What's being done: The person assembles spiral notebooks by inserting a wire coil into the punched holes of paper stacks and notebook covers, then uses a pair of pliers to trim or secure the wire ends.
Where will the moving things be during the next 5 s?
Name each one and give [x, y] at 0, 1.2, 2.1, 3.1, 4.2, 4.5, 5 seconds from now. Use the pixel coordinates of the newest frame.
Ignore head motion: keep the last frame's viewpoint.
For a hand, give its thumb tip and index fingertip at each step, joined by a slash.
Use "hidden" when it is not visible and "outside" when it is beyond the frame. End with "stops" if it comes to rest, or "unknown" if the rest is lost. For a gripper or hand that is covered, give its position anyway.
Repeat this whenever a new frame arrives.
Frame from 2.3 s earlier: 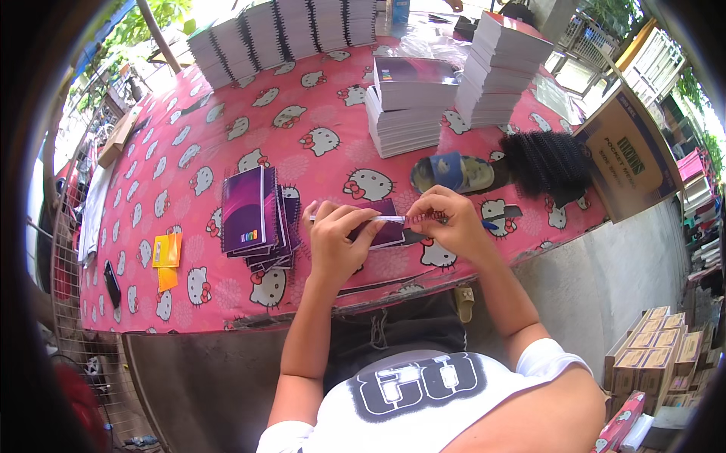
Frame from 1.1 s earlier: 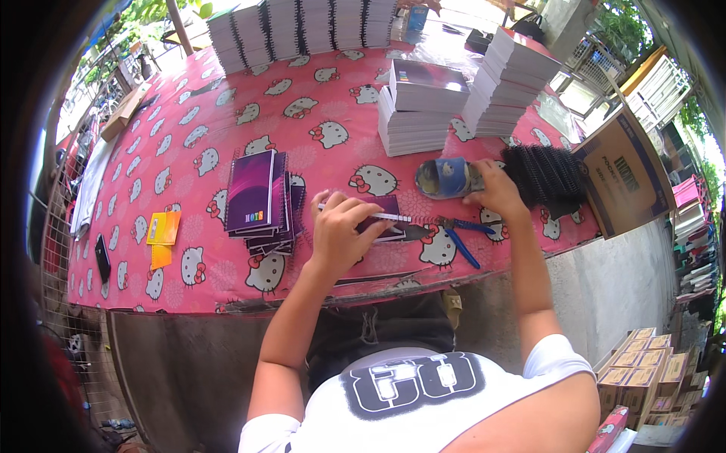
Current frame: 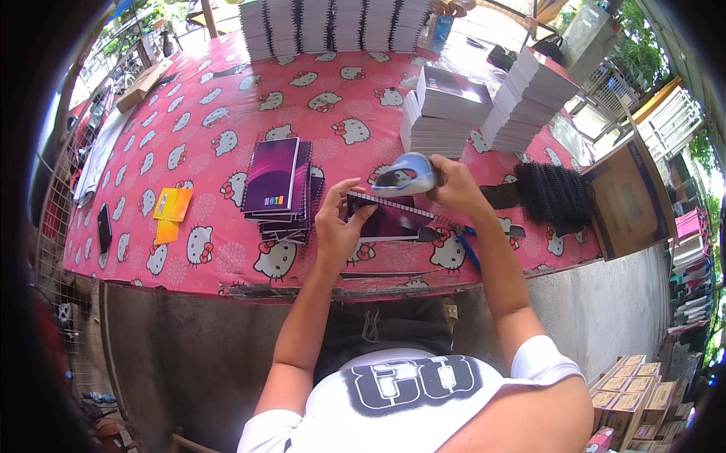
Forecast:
blue and grey slide sandal: [408, 176] [486, 189] stops
blue-handled pliers: [465, 239] [424, 247] [476, 240] stops
purple notebook: [389, 212] [378, 211] [278, 178] stops
purple notebook: [394, 230] [394, 230] [368, 219] [374, 196] [392, 212] stops
black spiral coil: hidden hidden hidden hidden hidden [524, 173] [439, 224]
left hand: [373, 207]/[359, 182] [389, 236]/[388, 226] [294, 142]/[295, 123] [342, 232]/[363, 225] [401, 220]/[399, 216] [402, 222]/[398, 216] [406, 228]/[399, 215]
right hand: [427, 195]/[422, 178] [421, 265]/[427, 236] [374, 242]/[367, 227] [385, 198]/[368, 188] [510, 177]/[516, 176] [519, 179]/[526, 178] [441, 225]/[442, 215]

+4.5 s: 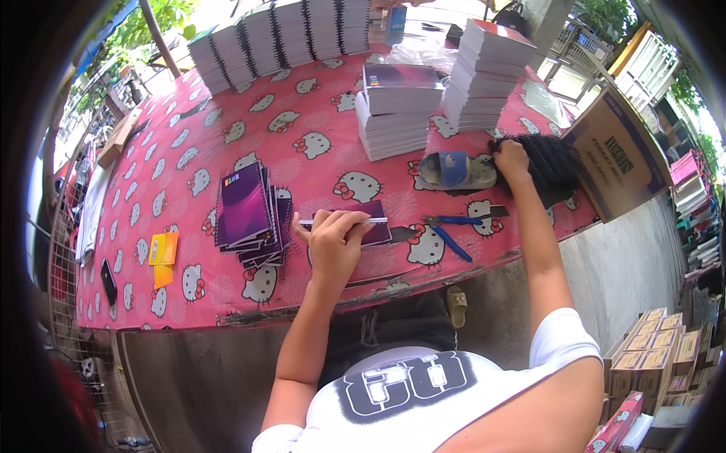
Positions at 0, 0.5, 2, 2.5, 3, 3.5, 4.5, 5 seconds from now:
blue and grey slide sandal: [457, 171] [457, 171] [449, 161] [417, 182] [415, 156] [415, 167] stops
black spiral coil: [498, 145] [408, 219] [405, 223] [405, 224] hidden hidden [404, 211] [396, 216]
right hand: [494, 153]/[502, 149] [410, 219]/[408, 210] [461, 179]/[469, 158] [417, 196]/[415, 173] [437, 177]/[439, 159] [465, 247]/[472, 240] [405, 215]/[393, 202] [388, 222]/[391, 204]

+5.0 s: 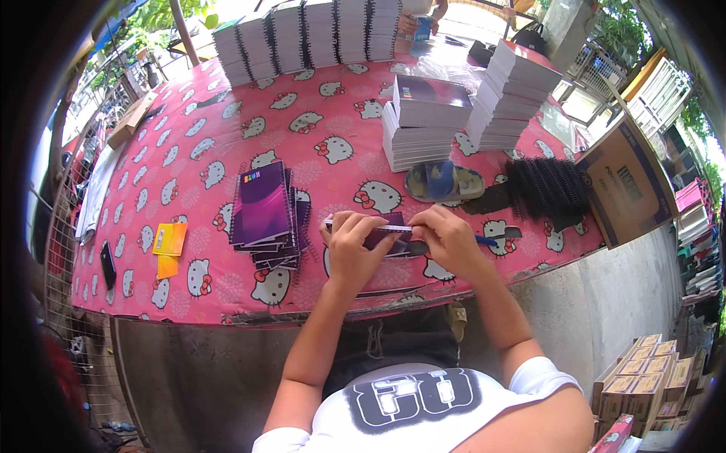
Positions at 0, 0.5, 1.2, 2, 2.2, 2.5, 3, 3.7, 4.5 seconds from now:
blue and grey slide sandal: [444, 182] [444, 182] [425, 198] [426, 214] [427, 212] [409, 192] [396, 190] [459, 196] [459, 196]
blue-handled pliers: [484, 241] [484, 241] [484, 241] [484, 241] [484, 241] [484, 241] [484, 241] [464, 249] [443, 252]
purple notebook: [369, 229] [370, 236] [374, 233] [377, 230] [379, 228] [383, 235] [382, 232] [376, 232] [359, 218]
black spiral coil: [420, 230] [426, 242] [426, 243] [420, 237] [418, 235] [398, 230] [387, 222] [394, 238] [342, 186]
left hand: [395, 237]/[384, 225] [393, 244]/[383, 233] [397, 244]/[385, 230] [399, 242]/[384, 231] [397, 239]/[384, 221] [379, 232]/[362, 207] [358, 228]/[348, 203] [385, 256]/[378, 249] [312, 220]/[306, 234]
right hand: [411, 235]/[416, 218] [449, 200]/[454, 179] [442, 217]/[446, 191] [438, 226]/[440, 200] [435, 213]/[436, 196] [424, 205]/[427, 191] [410, 207]/[408, 190] [461, 263]/[475, 236] [444, 266]/[445, 245]

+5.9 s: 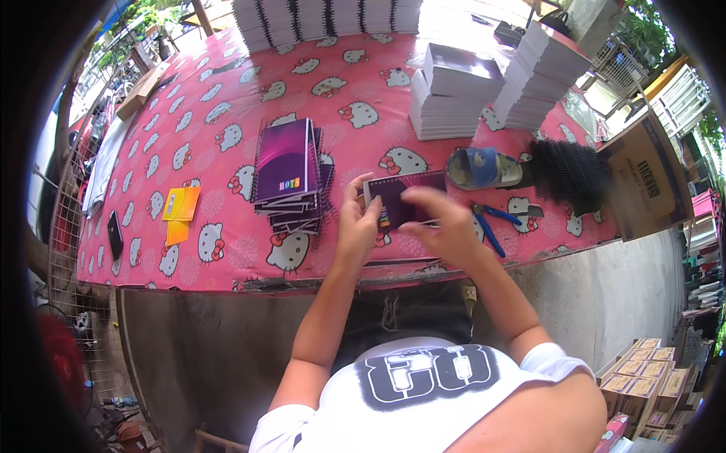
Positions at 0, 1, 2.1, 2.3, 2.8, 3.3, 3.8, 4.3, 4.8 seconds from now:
blue and grey slide sandal: [484, 169] [484, 169] [484, 169] [484, 169] [484, 170] [456, 186] [438, 167] [424, 159] [496, 166]
purple notebook: [404, 199] [409, 194] [402, 198] [400, 197] [401, 201] [405, 198] [415, 203] [410, 201] [396, 173]
black spiral coil: hidden [535, 151] [448, 201] [445, 201] [454, 209] [444, 210] [428, 199] [414, 193] [422, 164]
left hand: [380, 192]/[374, 174] [415, 201]/[412, 196] [422, 206]/[415, 194] [421, 206]/[414, 195] [418, 210]/[412, 197] [424, 210]/[411, 195] [407, 201]/[388, 175] [387, 196]/[376, 169] [416, 207]/[411, 196]
right hand: [416, 213]/[421, 186] [530, 155]/[538, 155] [441, 205]/[442, 193] [433, 204]/[441, 190] [498, 180]/[497, 160] [470, 193]/[472, 168] [451, 183]/[451, 165] [441, 173]/[439, 152] [484, 224]/[501, 197]

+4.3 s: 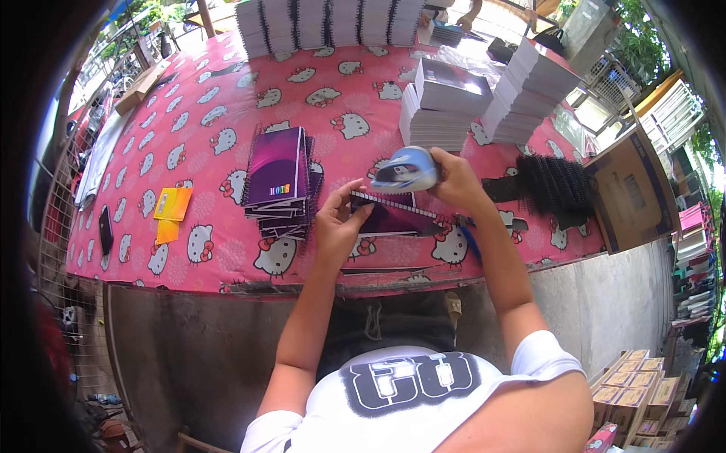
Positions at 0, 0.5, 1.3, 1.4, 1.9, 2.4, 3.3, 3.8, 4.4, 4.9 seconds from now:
blue and grey slide sandal: [406, 171] [479, 179] stops
blue-handled pliers: [470, 236] [470, 236] [440, 241] [471, 223] [494, 224] stops
purple notebook: [391, 212] [377, 184] [382, 200] [348, 182] [277, 167] stops
purple notebook: [391, 226] [391, 226] [391, 226] [391, 226] [377, 215] [392, 220] [405, 227] [407, 228] [402, 233] [398, 236]
black spiral coil: [396, 204] [403, 175] [401, 193] [355, 168] hidden hidden hidden hidden hidden hidden
black spiral coil: hidden hidden hidden hidden hidden hidden [519, 163] [447, 236] stops
left hand: [369, 207]/[359, 180] [397, 217]/[392, 206] [374, 206]/[374, 197] [321, 163]/[320, 147] [289, 120]/[286, 98] [370, 230]/[361, 193] [406, 235]/[405, 227] [413, 244]/[406, 234] stops
right hand: [423, 185]/[421, 165] [466, 235]/[483, 209] [441, 242]/[433, 235] [460, 234]/[464, 219] [391, 214]/[387, 187] [410, 230]/[413, 212] [520, 172]/[523, 169] [446, 244]/[446, 231] [438, 246]/[434, 239] [434, 244]/[432, 230]

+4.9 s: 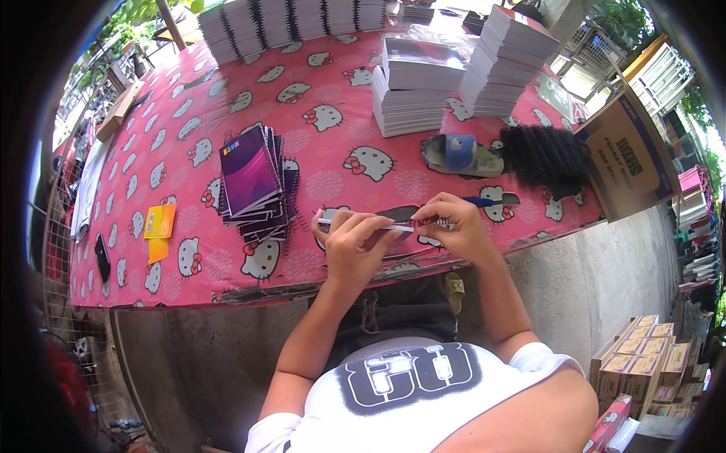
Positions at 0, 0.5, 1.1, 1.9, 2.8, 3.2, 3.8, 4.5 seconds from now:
blue and grey slide sandal: [463, 156] [463, 156] [463, 156] [424, 205] [391, 186] [458, 148] [460, 160] [460, 160]
blue-handled pliers: [478, 204] [478, 204] [478, 204] [478, 204] [478, 204] [478, 204] [478, 204] [449, 219]
purple notebook: [368, 229] [365, 228] [366, 227] [359, 238] [380, 223] [388, 219] [373, 221] [361, 204]
black spiral coil: [432, 224] [436, 219] [414, 225] [414, 234] [382, 218] [390, 222] [366, 219] [378, 210]
left hand: [395, 233]/[387, 223] [396, 232]/[388, 222] [394, 232]/[388, 221] [391, 239]/[380, 227] [344, 228]/[338, 211] [348, 230]/[345, 211] [358, 229]/[353, 210] [378, 232]/[368, 228]
right hand: [419, 230]/[416, 215] [424, 231]/[418, 219] [416, 225]/[412, 216] [436, 217]/[427, 189] [407, 207]/[399, 184] [466, 174]/[478, 158] [376, 241]/[379, 212] [443, 237]/[450, 211]

